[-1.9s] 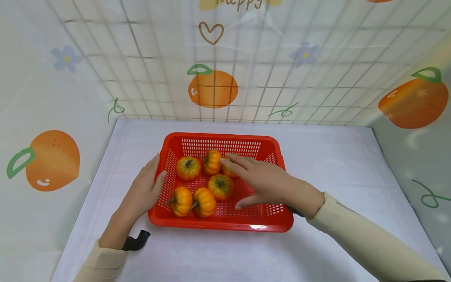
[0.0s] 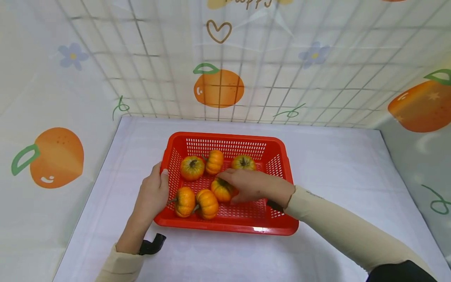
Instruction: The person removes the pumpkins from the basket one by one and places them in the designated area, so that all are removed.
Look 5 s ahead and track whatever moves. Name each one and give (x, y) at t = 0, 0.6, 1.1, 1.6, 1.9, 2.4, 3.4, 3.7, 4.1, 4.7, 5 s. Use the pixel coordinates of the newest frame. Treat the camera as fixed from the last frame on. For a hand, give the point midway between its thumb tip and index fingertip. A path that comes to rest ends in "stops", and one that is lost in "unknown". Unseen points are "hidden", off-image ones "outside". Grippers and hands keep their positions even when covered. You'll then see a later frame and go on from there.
small orange pumpkin: (223, 190) (225, 193) (228, 195) (227, 194) (227, 193) (230, 187) (245, 183) (252, 183) (257, 183) (275, 175) (281, 173)
right hand: (237, 188) (240, 190) (243, 192) (244, 191) (246, 190) (250, 185) (265, 182) (270, 183) (276, 183) (290, 178) (295, 175)

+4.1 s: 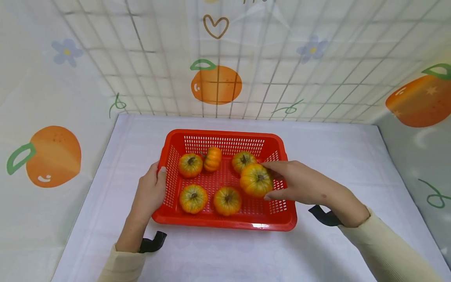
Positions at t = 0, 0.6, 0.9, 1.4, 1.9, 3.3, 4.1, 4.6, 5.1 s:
small orange pumpkin: (256, 180) (273, 171) (279, 170) (291, 167) (303, 160) (300, 166) stops
right hand: (274, 180) (289, 174) (294, 172) (305, 169) (318, 164) (314, 168) stops

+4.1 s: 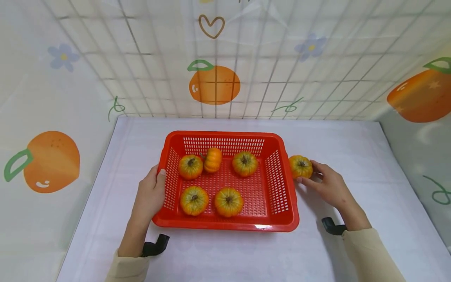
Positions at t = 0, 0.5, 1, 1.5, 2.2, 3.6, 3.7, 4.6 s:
right hand: (313, 168) (313, 168) (314, 169) (317, 168) (310, 165) (243, 196) stops

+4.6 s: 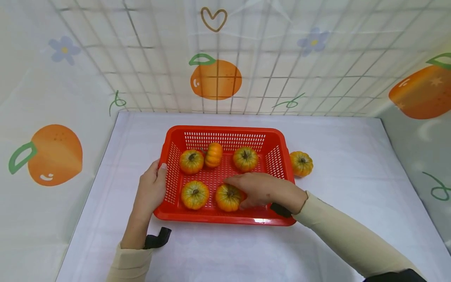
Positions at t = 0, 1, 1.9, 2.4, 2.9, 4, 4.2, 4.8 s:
small orange pumpkin: (228, 197) (229, 196) (227, 195) (226, 191) (231, 185) (266, 165) (273, 162) (287, 159)
right hand: (245, 193) (246, 193) (244, 192) (244, 189) (250, 184) (283, 166) (289, 164) (301, 161)

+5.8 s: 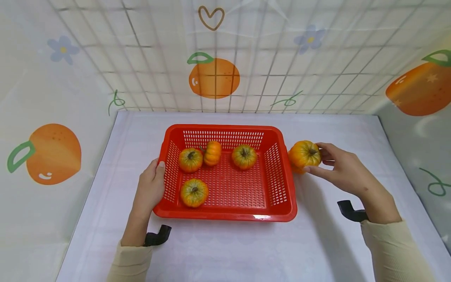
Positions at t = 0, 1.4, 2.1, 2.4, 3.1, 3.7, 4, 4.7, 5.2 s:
small orange pumpkin: (305, 154) (324, 156) (322, 158) stops
right hand: (319, 156) (339, 157) (336, 159) (335, 160) (333, 160) (337, 159) (337, 157) (301, 142) (273, 147)

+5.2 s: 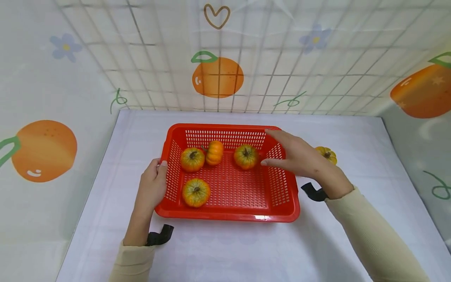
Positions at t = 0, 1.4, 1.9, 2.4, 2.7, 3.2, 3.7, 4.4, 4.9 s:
right hand: (275, 147) (264, 160) stops

